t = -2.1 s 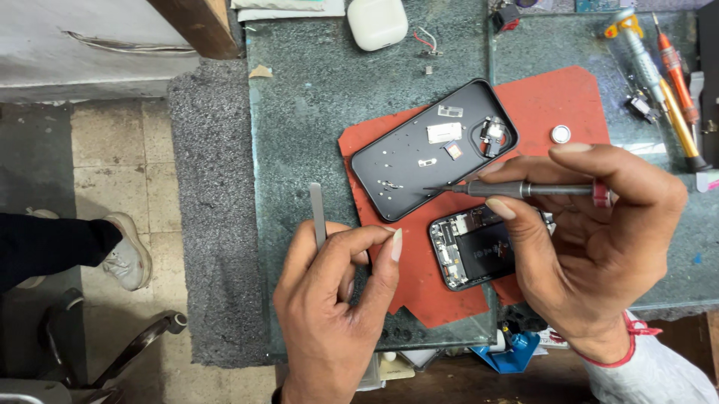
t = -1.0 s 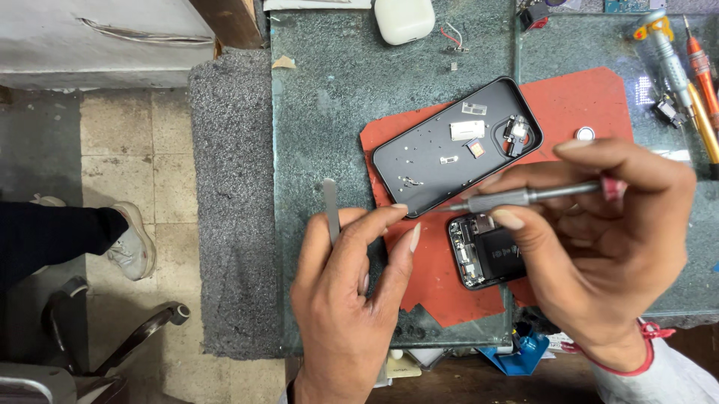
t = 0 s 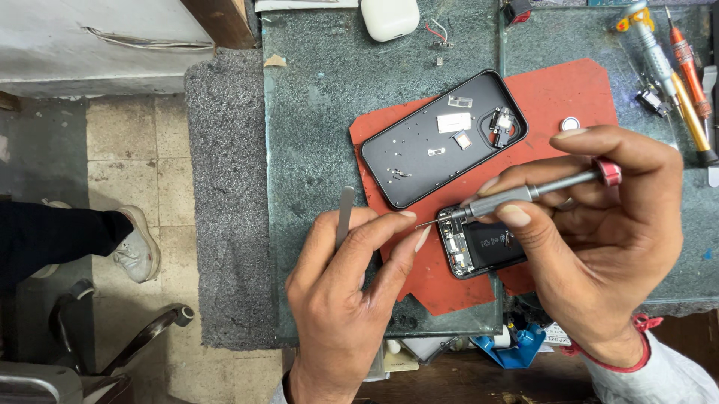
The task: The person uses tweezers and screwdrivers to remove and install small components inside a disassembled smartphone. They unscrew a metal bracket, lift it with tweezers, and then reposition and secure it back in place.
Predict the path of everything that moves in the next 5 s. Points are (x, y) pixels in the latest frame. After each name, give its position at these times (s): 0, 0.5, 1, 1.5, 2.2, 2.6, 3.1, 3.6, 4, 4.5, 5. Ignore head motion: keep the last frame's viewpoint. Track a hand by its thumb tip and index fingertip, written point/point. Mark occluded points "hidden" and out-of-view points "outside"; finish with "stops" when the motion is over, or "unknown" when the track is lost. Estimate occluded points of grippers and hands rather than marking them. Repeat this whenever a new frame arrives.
gray screwdriver with red cap: (522, 195) (526, 203) (529, 205) (532, 210) (598, 214) (584, 210) (579, 208) (580, 208) (575, 209) (541, 191) (543, 185)
metal tweezers: (344, 222) (347, 225) (353, 227) (357, 227) (449, 243) (451, 235) stops
left hand: (420, 237)/(405, 216) (416, 238)/(409, 221) (417, 241)/(411, 220) (428, 244)/(413, 214) (481, 279)/(471, 232) (479, 272)/(469, 228) (479, 272)/(470, 227) (480, 273)/(469, 226) (478, 272)/(467, 229) stops
right hand: (509, 194)/(575, 141) (511, 207)/(580, 153) (513, 211)/(584, 152) (515, 208)/(589, 146) (581, 213)/(665, 190) (575, 214)/(641, 191) (571, 212)/(636, 186) (569, 213)/(635, 185) (556, 213)/(623, 176) (504, 202)/(541, 132) (549, 185)/(553, 134)

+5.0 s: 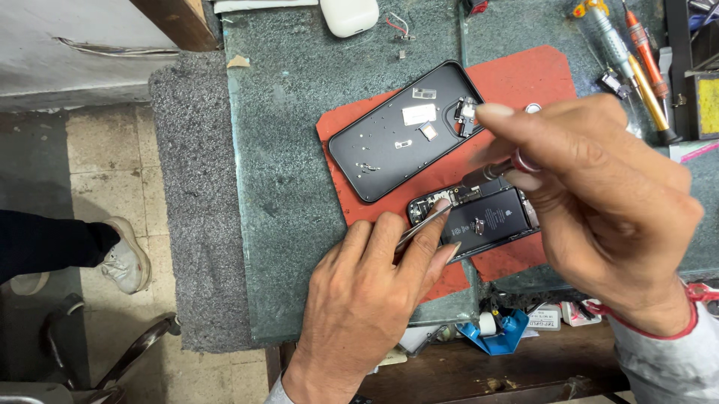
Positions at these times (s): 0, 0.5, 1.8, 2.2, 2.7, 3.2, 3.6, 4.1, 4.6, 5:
gray screwdriver with red cap: (500, 168) (496, 172) (489, 183) (678, 136) (654, 140) (637, 128) (636, 131) stops
metal tweezers: (421, 226) (420, 226) (419, 227) (372, 226) (350, 205) (342, 216) (334, 209) (454, 255) (574, 302) (533, 251)
left hand: (451, 261)/(436, 221) (450, 259)/(437, 221) (448, 257)/(438, 217) (423, 242)/(418, 202) (368, 228)/(388, 182) (344, 218)/(333, 169) (341, 218)/(338, 190) (441, 383)/(428, 349) (477, 337)/(454, 278) (440, 279)/(427, 233)
right hand: (508, 169)/(504, 117) (499, 170)/(493, 129) (518, 176)/(482, 139) (622, 143)/(700, 105) (640, 169)/(673, 167) (638, 157)/(654, 150) (649, 161)/(649, 149) (523, 295)/(551, 265) (526, 265)/(532, 254) (495, 233)/(501, 223)

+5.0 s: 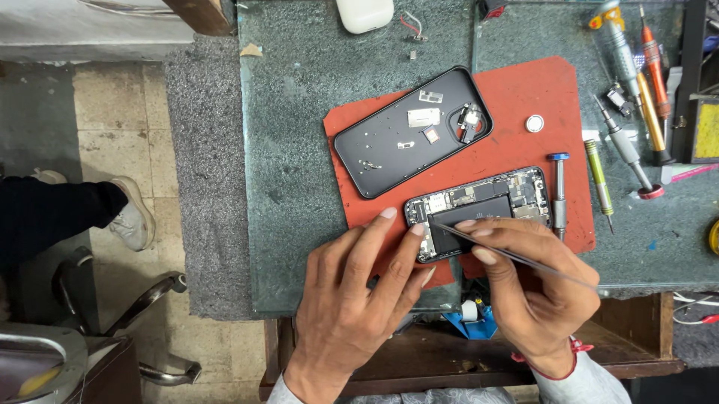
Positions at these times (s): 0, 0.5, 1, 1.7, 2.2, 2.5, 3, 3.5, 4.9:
metal tweezers: (515, 257) (508, 259) (505, 260) (511, 259) (507, 244) (504, 245) (593, 275) (581, 201) (581, 201)
green screwdriver: (599, 183) (599, 183) (599, 183) (599, 183) (599, 183) (599, 183) (599, 183) (599, 183) (647, 144)
left hand: (428, 273)/(420, 231) (433, 272)/(425, 230) (429, 272)/(425, 232) (431, 272)/(423, 229) (429, 273)/(424, 231) (429, 272)/(424, 230) (436, 289)/(421, 246) (381, 246)/(372, 216) (358, 224)/(341, 193)
right hand: (483, 237)/(488, 229) (475, 240)/(485, 233) (469, 242)/(477, 237) (476, 242)/(485, 231) (468, 235)/(472, 223) (462, 232)/(468, 219) (488, 270)/(500, 257) (632, 198)/(643, 194) (631, 157)/(630, 155)

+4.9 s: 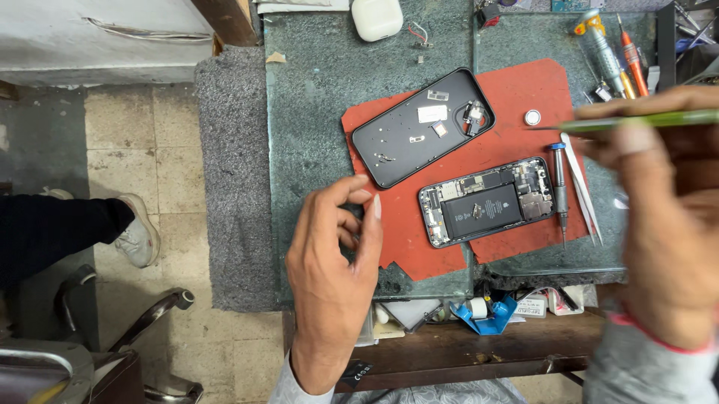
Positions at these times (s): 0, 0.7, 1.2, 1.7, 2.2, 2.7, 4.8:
green screwdriver: (635, 121) (440, 143) (440, 139) (464, 147) (470, 147) (469, 148) hidden
left hand: (376, 212)/(361, 182) (367, 182)/(358, 158) (369, 183)/(361, 159) (386, 181)/(371, 152) (405, 162)/(396, 140) (403, 162)/(395, 143) (406, 162)/(400, 147)
right hand: (622, 136)/(621, 135) (437, 147)/(454, 138) (434, 143)/(454, 133) (461, 156)/(487, 138) stops

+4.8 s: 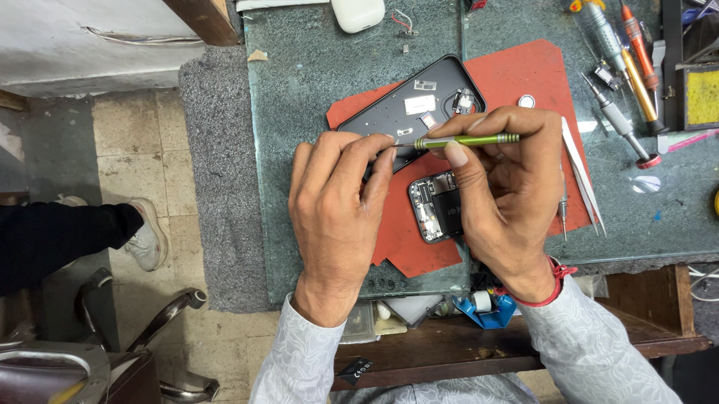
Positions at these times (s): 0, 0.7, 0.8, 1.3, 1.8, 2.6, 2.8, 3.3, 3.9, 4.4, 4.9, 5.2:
green screwdriver: hidden (461, 142) (465, 141) (491, 195) (487, 196) (484, 186) (477, 185) (454, 185) (448, 186) (437, 184) stops
left hand: (394, 156)/(385, 140) (396, 158)/(385, 133) (393, 163)/(380, 132) (411, 242)/(405, 220) (420, 243)/(411, 220) (426, 246)/(418, 219) stops

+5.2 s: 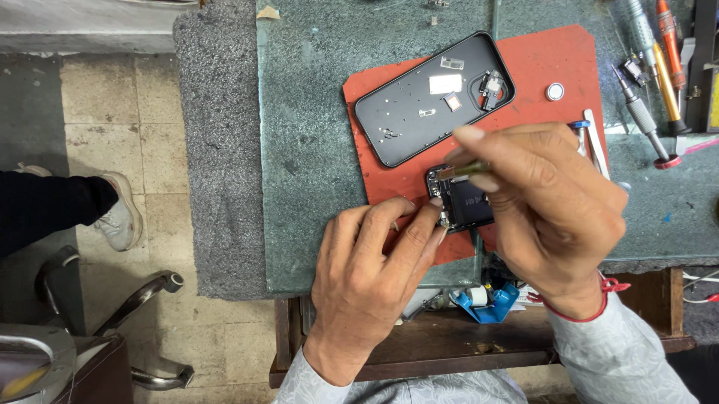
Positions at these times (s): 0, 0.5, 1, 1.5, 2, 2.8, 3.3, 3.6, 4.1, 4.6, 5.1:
green screwdriver: (463, 169) (461, 170) (455, 175) (456, 174) (506, 168) (582, 158) (658, 150) (592, 154) (672, 99) (614, 117) (613, 120)
opened smartphone: (474, 195) (474, 195) (474, 195) (474, 195) (474, 195) (474, 195) (510, 182) (502, 182) (495, 182) stops
left hand: (440, 234)/(436, 204) (439, 234)/(435, 205) (438, 235)/(437, 201) (438, 233)/(437, 202) (437, 234)/(438, 201) (441, 242)/(441, 214) (457, 243)/(444, 190) (449, 234)/(437, 182) outside/(607, 360) outside outside
right hand: (475, 170)/(470, 137) (473, 181)/(465, 146) (468, 183)/(451, 150) (463, 179)/(453, 149) (462, 184)/(444, 159) (562, 169)/(649, 108) (612, 172)/(600, 154) (553, 193)/(552, 160) (661, 163)/(643, 128) (641, 161)/(614, 139) (649, 172)/(635, 151)

